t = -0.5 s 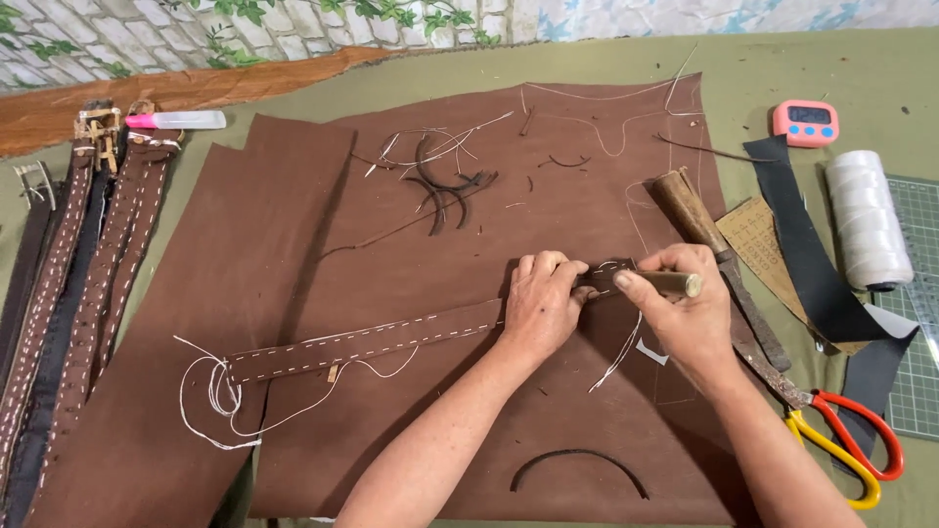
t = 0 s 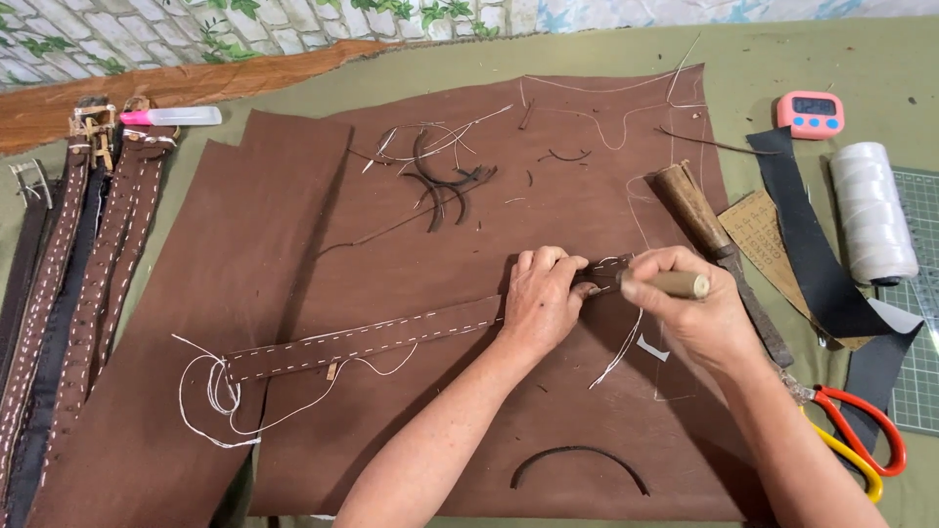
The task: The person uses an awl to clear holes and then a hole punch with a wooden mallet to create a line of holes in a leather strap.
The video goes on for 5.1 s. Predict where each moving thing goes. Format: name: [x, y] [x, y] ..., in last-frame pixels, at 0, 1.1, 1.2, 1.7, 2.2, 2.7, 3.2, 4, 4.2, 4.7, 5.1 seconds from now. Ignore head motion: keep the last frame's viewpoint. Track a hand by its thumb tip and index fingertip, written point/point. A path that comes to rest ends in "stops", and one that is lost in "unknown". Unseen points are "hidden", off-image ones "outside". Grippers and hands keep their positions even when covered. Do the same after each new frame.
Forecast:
wooden-handled awl: [666, 283] [646, 323] [657, 299] [783, 264] [685, 261] [672, 261] [678, 260] [673, 260] [672, 260] [653, 262] [626, 281]
left hand: [586, 288]/[581, 266] [585, 294]/[582, 268] [585, 293]/[578, 271] [580, 282]/[577, 280] [573, 296]/[566, 280] [572, 294]/[563, 283] [563, 290]/[560, 281] [562, 290]/[561, 281] [562, 290]/[561, 281] [576, 283]/[576, 262] [578, 281]/[580, 261]
right hand: [612, 295]/[627, 282] [612, 329]/[603, 314] [617, 305]/[619, 287] [738, 259]/[752, 256] [663, 244]/[662, 247] [645, 246]/[645, 250] [656, 241]/[651, 248] [649, 244]/[647, 249] [645, 246]/[646, 249] [608, 263]/[624, 251] [593, 274]/[611, 263]

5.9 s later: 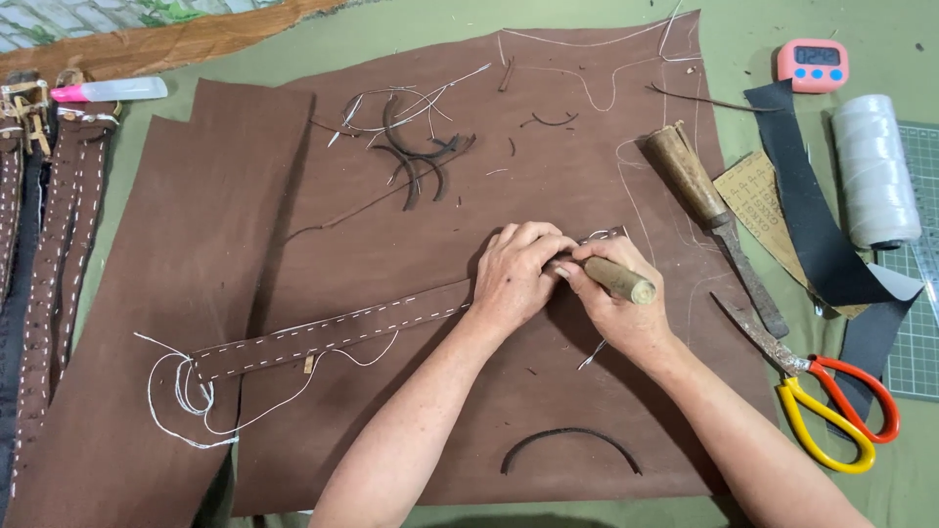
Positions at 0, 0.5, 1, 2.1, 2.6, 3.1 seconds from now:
wooden-handled awl: [607, 274] [599, 283] [613, 266] [577, 212] [580, 221] [584, 225]
large chisel with thick wooden handle: [717, 220] [717, 220] [717, 220] [717, 220] [717, 221] [863, 170]
left hand: [565, 267]/[569, 248] [563, 270]/[569, 249] [570, 292]/[595, 221] [583, 236]/[578, 210] [588, 243]/[580, 217] [593, 244]/[583, 228]
right hand: [564, 264]/[575, 252] [557, 269]/[565, 257] [566, 262]/[578, 248] [722, 272]/[740, 252] [729, 252]/[744, 222] [864, 217]/[833, 203]

